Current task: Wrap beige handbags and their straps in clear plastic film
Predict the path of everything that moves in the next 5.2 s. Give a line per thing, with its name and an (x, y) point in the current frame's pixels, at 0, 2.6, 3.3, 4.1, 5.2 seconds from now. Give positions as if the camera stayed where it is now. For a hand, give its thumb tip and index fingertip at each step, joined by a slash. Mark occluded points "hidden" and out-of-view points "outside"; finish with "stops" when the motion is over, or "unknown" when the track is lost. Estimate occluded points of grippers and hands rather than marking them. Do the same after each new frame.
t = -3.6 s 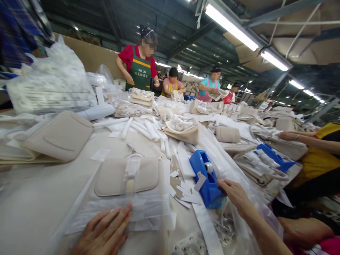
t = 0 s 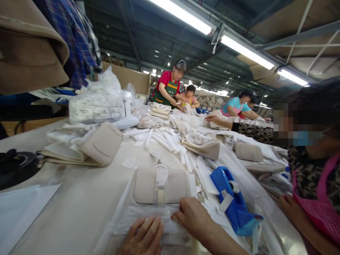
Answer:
beige handbag in clear plastic film: (159, 209) (159, 219) (159, 222) (157, 216) (158, 225)
left hand: (160, 242)/(164, 229) (157, 248)/(166, 231) (154, 248)/(164, 228) (158, 247)/(165, 227) (137, 190)/(130, 177)

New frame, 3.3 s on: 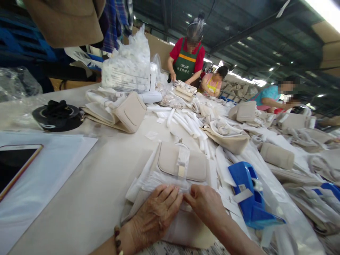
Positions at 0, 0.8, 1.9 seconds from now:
left hand: (173, 210)/(183, 198) (178, 210)/(186, 198) (165, 160)/(156, 147)
right hand: (186, 193)/(191, 201) (206, 203)/(206, 199) (224, 231)/(226, 209)

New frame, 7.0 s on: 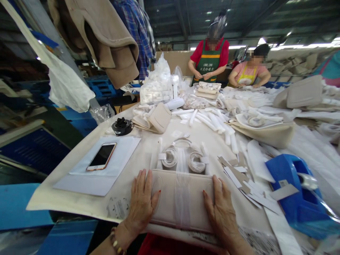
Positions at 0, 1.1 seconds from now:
left hand: (155, 190)/(151, 173) (183, 220)/(180, 225)

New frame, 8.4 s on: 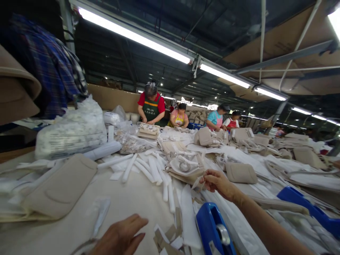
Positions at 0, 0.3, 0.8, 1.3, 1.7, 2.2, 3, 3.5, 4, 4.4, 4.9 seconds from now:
brown hang tag with string: (199, 183) outside outside outside outside outside outside outside outside outside outside
right hand: (204, 179)/(205, 179) (198, 212)/(198, 210) outside outside outside outside outside outside outside outside outside

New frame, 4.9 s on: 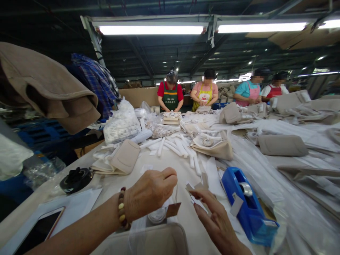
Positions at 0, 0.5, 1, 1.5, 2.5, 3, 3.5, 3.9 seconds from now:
beige handbag in clear plastic film: (146, 239) (146, 239) (146, 239) (146, 239) (143, 215) (148, 200) (153, 187) (155, 187)
brown hang tag with string: (173, 210) (174, 210) (167, 212) (168, 211) (167, 187) (169, 186) (170, 184) (166, 179)
left hand: (172, 182)/(172, 189) (162, 185)/(161, 190) (155, 185)/(156, 190) (150, 200)/(152, 201) (155, 193)/(155, 193) unknown
right hand: (196, 206)/(189, 195) (169, 193)/(167, 200) (165, 190)/(165, 196) (161, 190)/(164, 196) (156, 187)/(154, 189) (152, 180)/(154, 185) (157, 188)/(156, 186) (159, 180)/(157, 178)

